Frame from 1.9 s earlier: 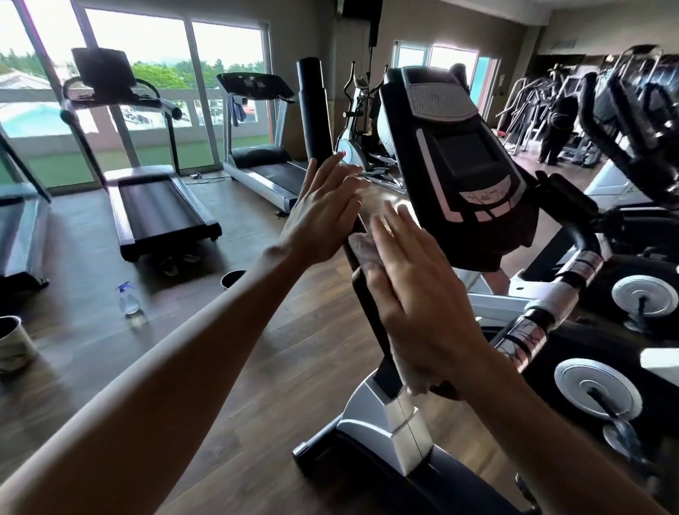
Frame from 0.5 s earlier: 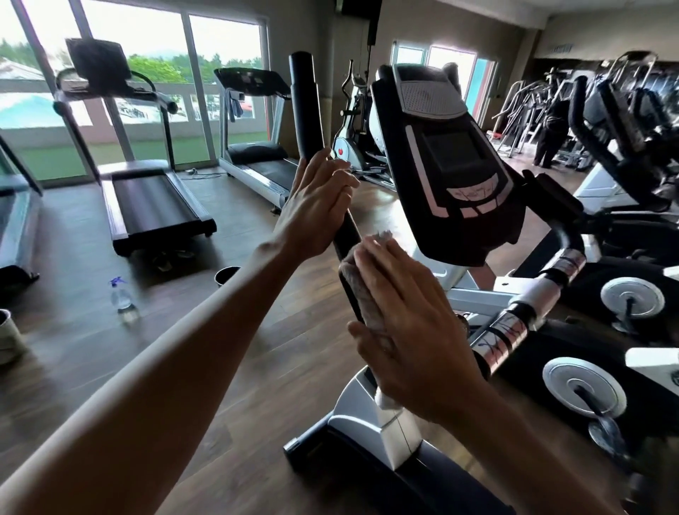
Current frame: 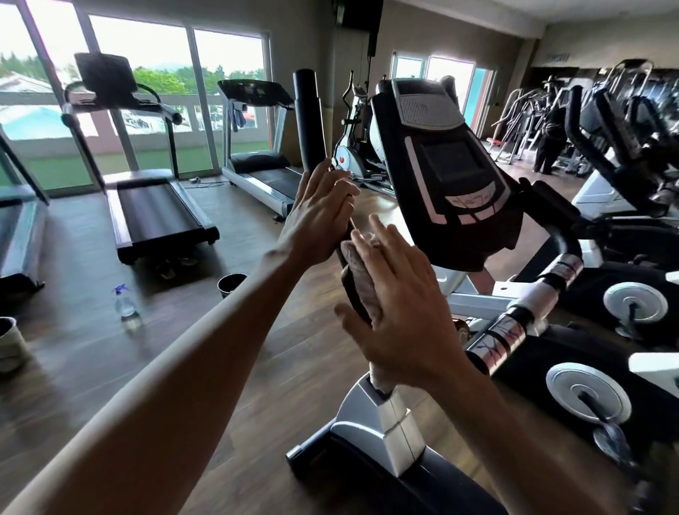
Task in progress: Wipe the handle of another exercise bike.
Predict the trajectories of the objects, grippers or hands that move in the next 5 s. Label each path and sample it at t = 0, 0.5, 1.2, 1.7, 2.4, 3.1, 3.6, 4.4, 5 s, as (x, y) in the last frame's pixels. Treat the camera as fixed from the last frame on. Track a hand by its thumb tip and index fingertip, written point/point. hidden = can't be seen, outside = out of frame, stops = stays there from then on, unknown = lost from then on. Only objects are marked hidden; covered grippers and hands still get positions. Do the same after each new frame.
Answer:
white cleaning cloth: (373, 308) (456, 316) (414, 371) (432, 366) (442, 397) (440, 403) (456, 392) (450, 391) (469, 370)
left hand: (344, 199)/(349, 199) (359, 210)/(353, 209) (384, 231)/(370, 242) (382, 234)/(374, 246) (379, 234)/(366, 245) (396, 237)/(368, 251) (396, 259)/(369, 243) (396, 258)/(368, 244) (396, 262)/(370, 251)
right hand: (336, 301)/(356, 231) (436, 298)/(452, 262) (398, 361)/(438, 293) (435, 345)/(436, 312) (420, 387)/(438, 342) (437, 379)/(435, 348) (447, 379)/(438, 346) (438, 384)/(451, 311) (471, 338)/(463, 311)

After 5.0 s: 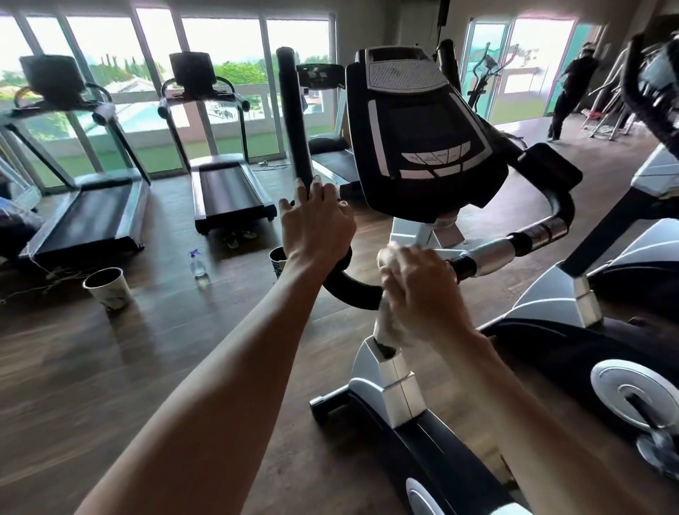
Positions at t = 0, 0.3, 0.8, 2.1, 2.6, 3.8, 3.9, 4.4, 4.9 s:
white cleaning cloth: (390, 297) (383, 306) (383, 305) (384, 313) (411, 304) (424, 289) (406, 302) (412, 303) (347, 364)
left hand: (337, 205)/(325, 198) (337, 206)/(324, 199) (340, 208)/(324, 196) (345, 208)/(319, 183) (360, 204)/(311, 175) (348, 225)/(320, 189) (344, 228)/(319, 190) (344, 270)/(335, 212) (248, 347)/(256, 331)
right hand: (390, 269)/(397, 250) (371, 279)/(376, 273) (377, 262)/(382, 271) (372, 285)/(371, 274) (405, 276)/(399, 269) (419, 256)/(416, 256) (399, 271)/(397, 265) (400, 275)/(400, 269) (321, 309)/(323, 317)

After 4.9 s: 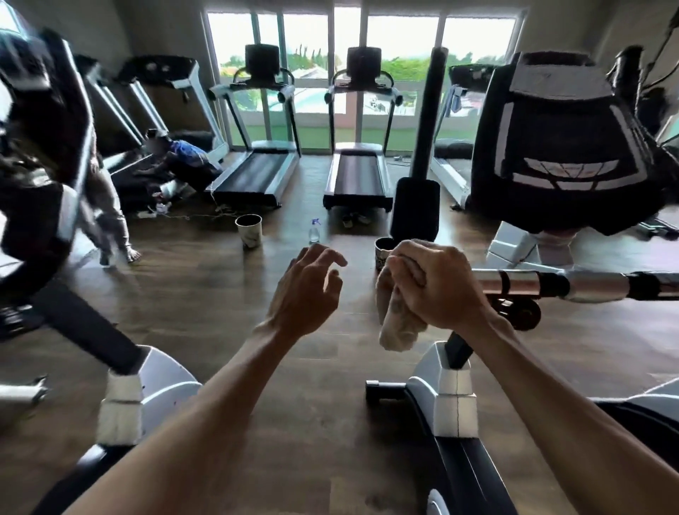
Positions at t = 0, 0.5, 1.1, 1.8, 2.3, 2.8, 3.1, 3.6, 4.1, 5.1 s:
white cleaning cloth: (398, 308) (290, 283) (284, 244) (341, 185) (411, 174) (480, 170) (521, 175) (598, 194) outside outside
left hand: (331, 273)/(341, 267) (236, 260)/(239, 263) (256, 223)/(255, 228) (330, 178)/(330, 182) (415, 172)/(414, 175) (489, 169)/(488, 171) (538, 174)/(537, 180) (626, 190)/(607, 202) outside outside
right hand: (392, 257)/(392, 267) (273, 245)/(287, 257) (274, 222)/(282, 229) (341, 171)/(346, 178) (417, 161)/(420, 168) (491, 159)/(493, 166) (536, 163)/(537, 171) (611, 186)/(641, 183) (677, 208)/outside outside

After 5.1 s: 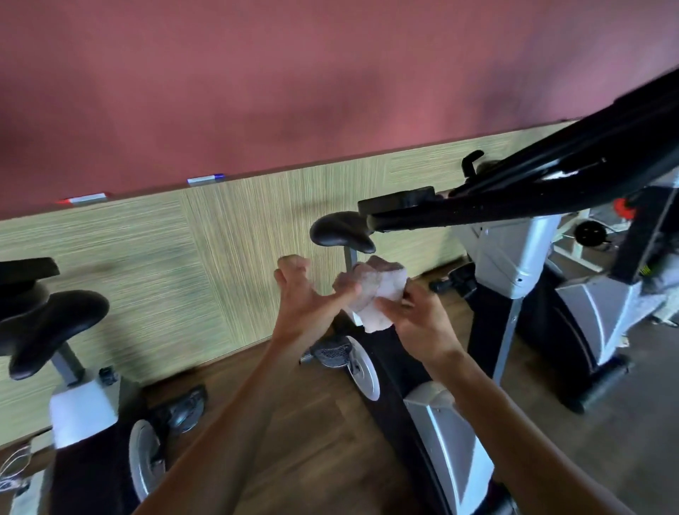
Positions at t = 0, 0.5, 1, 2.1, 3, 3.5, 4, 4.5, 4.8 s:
white cleaning cloth: (373, 290) (389, 240) (516, 134) outside outside outside outside (587, 174) (629, 161)
left hand: (366, 283)/(327, 267) (378, 254)/(380, 251) (550, 111)/(530, 116) outside outside outside outside (601, 173)/(647, 108) (669, 156)/(655, 94)
right hand: (377, 301)/(374, 292) (398, 255)/(399, 252) (489, 206)/(505, 157) outside outside outside outside outside outside

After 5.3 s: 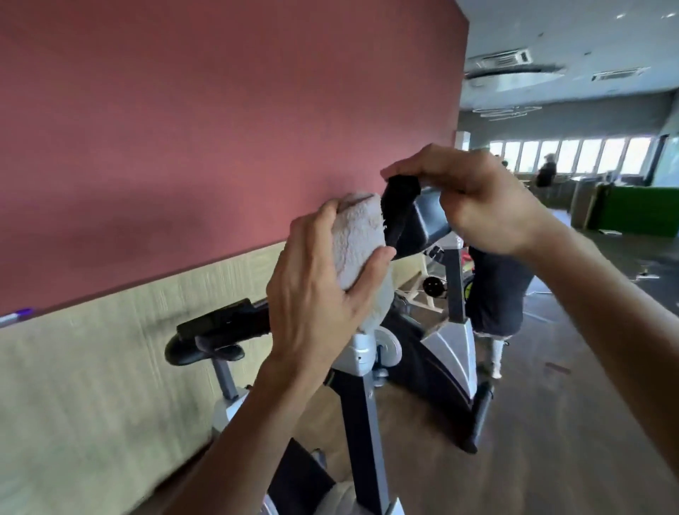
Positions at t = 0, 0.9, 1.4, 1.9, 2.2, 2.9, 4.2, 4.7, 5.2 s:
white cleaning cloth: (361, 246) (396, 244) (375, 259) (378, 243) (400, 197) (384, 233) (348, 300) (355, 302) (331, 299)
left hand: (382, 242)/(330, 207) (412, 224)/(363, 217) (384, 244)/(356, 239) (379, 234)/(370, 225) (394, 196)/(410, 160) (372, 235)/(387, 203) (355, 246)/(356, 263) (364, 260)/(362, 271) (347, 298)/(308, 265)
right hand: (459, 203)/(388, 174) (437, 179)/(391, 181) (426, 179)/(394, 180) (417, 188)/(395, 162) (433, 184)/(414, 182) (434, 190)/(412, 158) (379, 277)/(372, 214) (368, 282)/(361, 230) (410, 301)/(376, 259)

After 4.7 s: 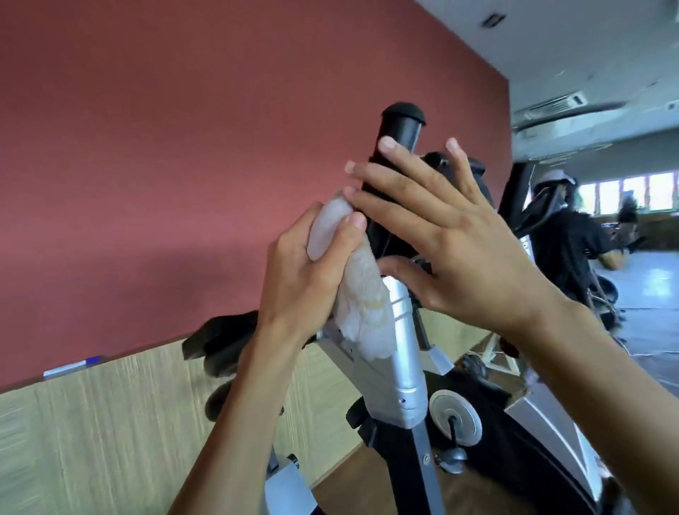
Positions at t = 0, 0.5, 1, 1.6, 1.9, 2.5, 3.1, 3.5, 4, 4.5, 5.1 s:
white cleaning cloth: (355, 276) (332, 283) (337, 291) (328, 296) (292, 316) (266, 339) (226, 368) (223, 375) (226, 364) (244, 374) (239, 369)
left hand: (360, 216)/(362, 235) (342, 266)/(287, 223) (353, 289)/(303, 250) (344, 289)/(293, 267) (298, 315)/(254, 307) (271, 338)/(235, 330) (217, 360)/(199, 358) (213, 374)/(203, 362) (225, 357)/(190, 359) (242, 374)/(219, 352) (234, 368)/(216, 351)
right hand: (372, 250)/(355, 182) (436, 278)/(374, 212) (453, 301)/(386, 228) (411, 325)/(365, 251) (402, 322)/(368, 253) (313, 349)/(261, 299) (257, 345)/(226, 301) (296, 327)/(222, 303) (306, 339)/(240, 301) (215, 383)/(171, 343) (217, 374)/(192, 339)

